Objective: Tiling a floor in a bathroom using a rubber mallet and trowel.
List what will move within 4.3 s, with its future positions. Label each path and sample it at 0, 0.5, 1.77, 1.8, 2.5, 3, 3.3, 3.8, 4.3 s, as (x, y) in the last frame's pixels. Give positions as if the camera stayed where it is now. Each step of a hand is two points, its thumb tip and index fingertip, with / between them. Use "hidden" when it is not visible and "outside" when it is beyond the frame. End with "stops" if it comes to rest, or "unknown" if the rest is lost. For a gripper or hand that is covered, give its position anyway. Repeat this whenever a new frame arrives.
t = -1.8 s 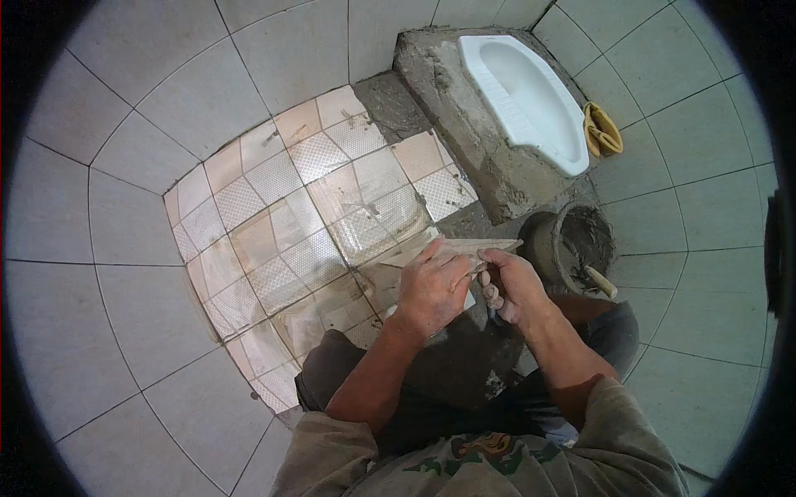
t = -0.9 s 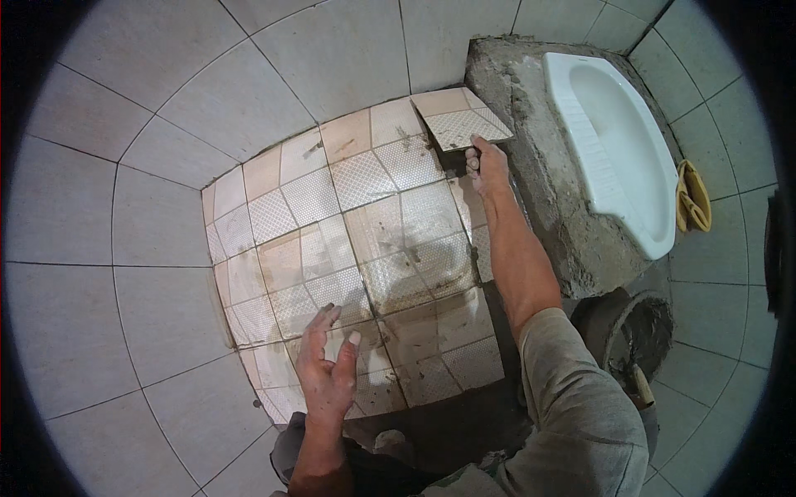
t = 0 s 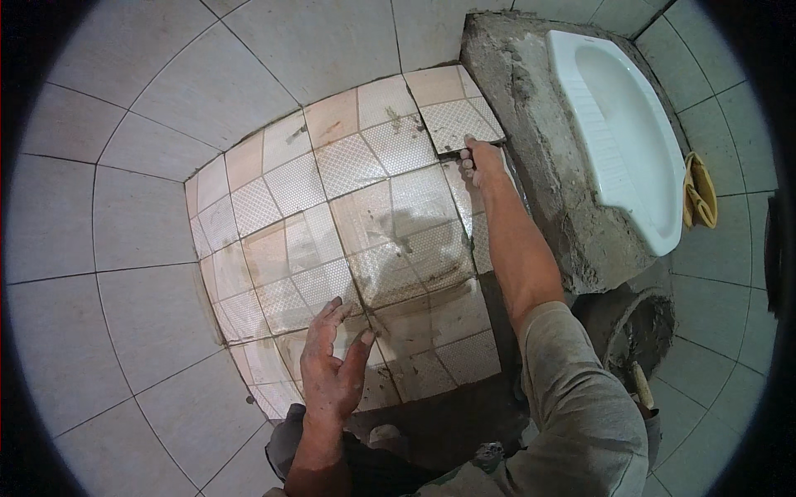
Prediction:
rubber mallet with wooden handle: hidden hidden (601, 442) (601, 442) (607, 440) (680, 429) (688, 409) (739, 356) (652, 148)
left hand: (367, 338)/(347, 307) (374, 339)/(353, 310) (377, 275)/(368, 255) (373, 275)/(363, 254) (408, 204)/(394, 183) (439, 161)/(445, 144) (444, 158)/(446, 145) (446, 156)/(444, 140) (443, 156)/(443, 136)
right hand: (465, 137)/(465, 146) (465, 141)/(463, 149) (567, 414)/(569, 420) (554, 423)/(558, 428) (608, 420)/(598, 417) (665, 413)/(659, 416) (671, 393)/(662, 398) (738, 355)/(733, 332) (603, 139)/(596, 122)

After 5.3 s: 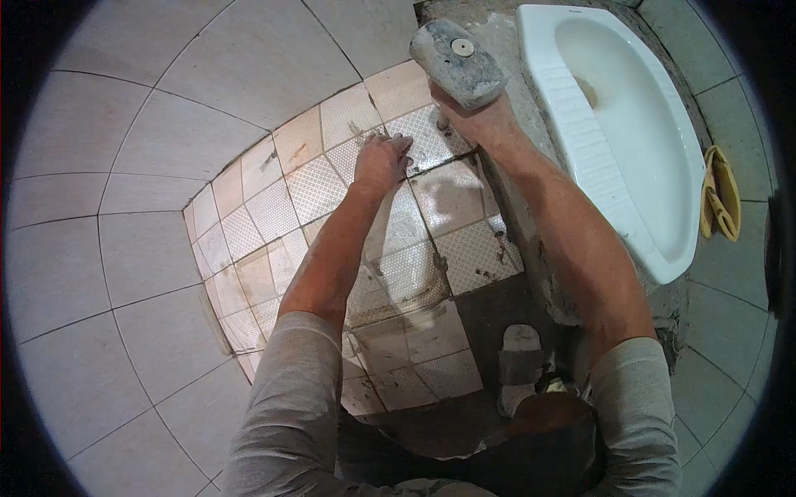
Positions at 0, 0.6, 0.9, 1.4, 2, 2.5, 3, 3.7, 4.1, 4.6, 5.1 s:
rubber mallet with wooden handle: (456, 75) (454, 69) (451, 20) (424, 55) (424, 59) (434, 64) (454, 80) (438, 50) (466, 47) (474, 46) (443, 51)
left hand: (409, 164)/(409, 141) (419, 160)/(397, 112) (420, 160)/(396, 112) (421, 161)/(396, 114) (423, 160)/(397, 113) (442, 155)/(404, 105) unknown
right hand: (427, 97)/(436, 65) (435, 96)/(438, 73) (423, 66)/(432, 47) (407, 78)/(405, 59) (406, 80)/(409, 70) (418, 83)/(421, 68) (433, 93)/(435, 78) (411, 66)/(418, 67) (436, 66)/(438, 70) (433, 72)/(437, 72) (418, 63)/(423, 66)

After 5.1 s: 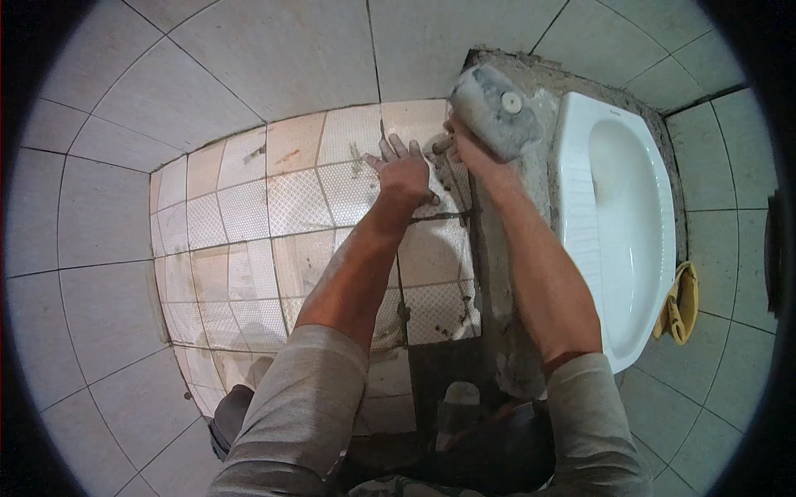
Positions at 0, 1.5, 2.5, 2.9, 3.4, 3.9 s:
rubber mallet with wooden handle: (489, 118) (475, 96) (490, 65) (469, 82) (472, 73) (476, 84)
right hand: (451, 112)/(451, 114) (436, 90)/(439, 94) (430, 80)/(430, 85) (433, 82)/(434, 94) (426, 88)/(429, 85) (438, 93)/(440, 91)

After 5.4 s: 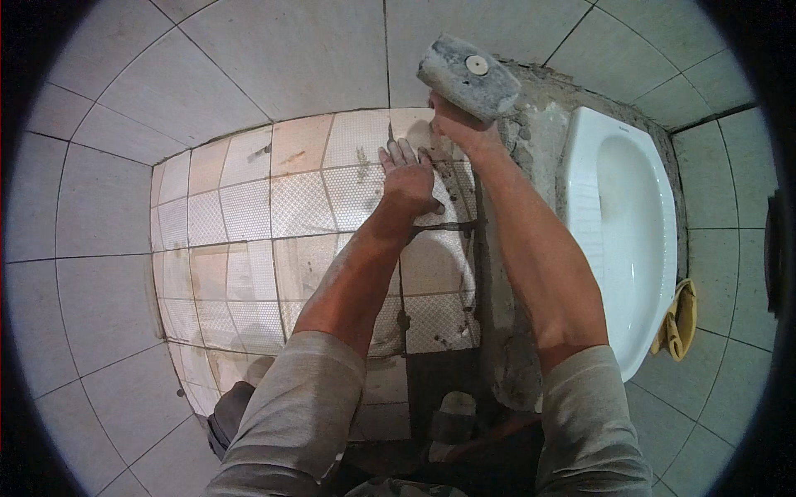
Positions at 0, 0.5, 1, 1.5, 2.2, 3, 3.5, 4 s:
rubber mallet with wooden handle: (465, 86) (478, 79) (479, 91) (453, 99) (452, 116) (473, 125) (478, 142) (524, 167)
left hand: (439, 208)/(418, 147) (437, 208)/(416, 147) (437, 208)/(418, 146) (422, 211)/(417, 147) (397, 207)/(399, 177) (396, 224)/(395, 200) (396, 238)/(392, 215) (405, 235)/(397, 207)
right hand: (435, 97)/(438, 90) (427, 100)/(431, 93) (439, 110)/(441, 105) (433, 114)/(436, 100) (432, 122)/(440, 104) (485, 116)/(486, 103) (450, 141)/(454, 124) (477, 156)/(499, 135)

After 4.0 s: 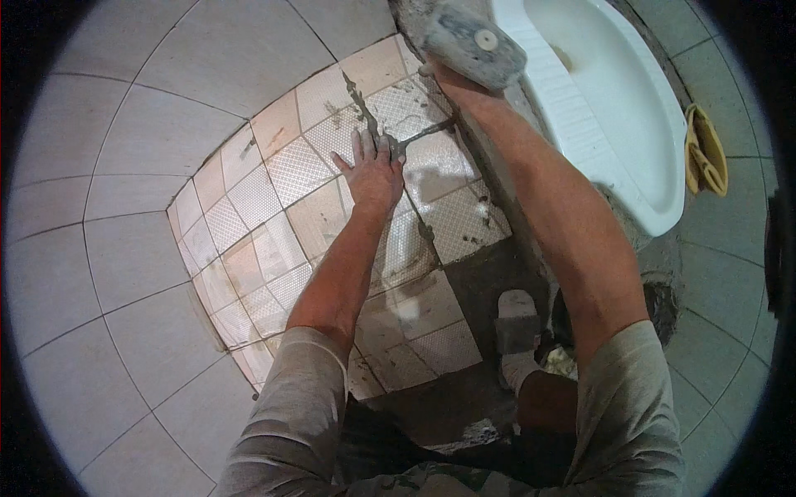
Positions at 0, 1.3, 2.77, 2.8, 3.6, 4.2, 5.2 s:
rubber mallet with wooden handle: (468, 50) (408, 27) (538, 252) (538, 252) (544, 258) (556, 261) (559, 268)
left hand: (398, 158)/(382, 138) (364, 258)/(342, 232) (446, 245)/(436, 215) stops
right hand: (419, 58)/(432, 35) (383, 37)/(383, 21) (498, 258)/(498, 230) (499, 259)/(498, 230) (505, 249)/(508, 240) (515, 242)/(516, 242) (517, 244)/(517, 242)

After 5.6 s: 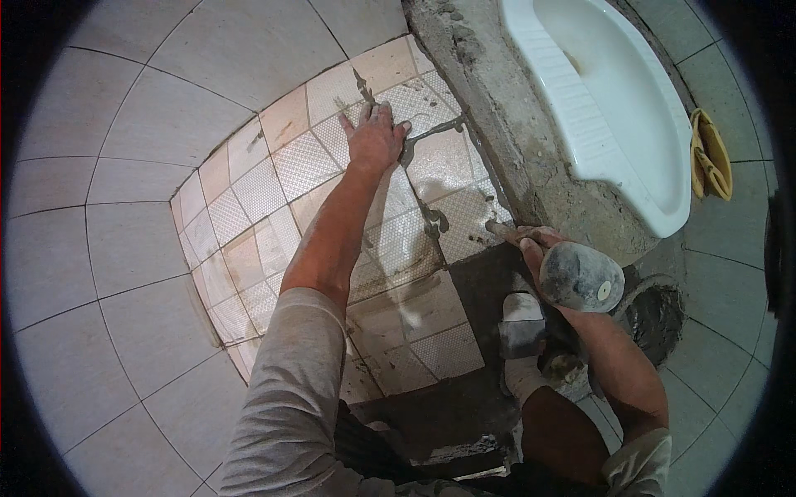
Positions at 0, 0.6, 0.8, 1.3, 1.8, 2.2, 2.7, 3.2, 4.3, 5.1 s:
rubber mallet with wooden handle: (568, 268) (562, 270) (562, 270) (562, 269) (560, 259) (658, 289) (653, 339) (646, 424) (482, 463) hidden
left hand: (405, 126)/(384, 106) (412, 150)/(392, 128) (416, 156)/(396, 132) (432, 182)/(411, 158) (420, 216)/(401, 188) (369, 250)/(358, 222) (389, 267)/(381, 238) (409, 273)/(400, 237) (415, 252)/(416, 227) (407, 259)/(403, 228)
right hand: (527, 238)/(531, 245) (521, 241)/(526, 245) (521, 242)/(524, 243) (521, 241)/(525, 243) (518, 240)/(523, 241) (600, 251)/(593, 243) (611, 296)/(612, 281) (624, 405)/(628, 396) (468, 472)/(481, 470) (522, 410)/(551, 393)

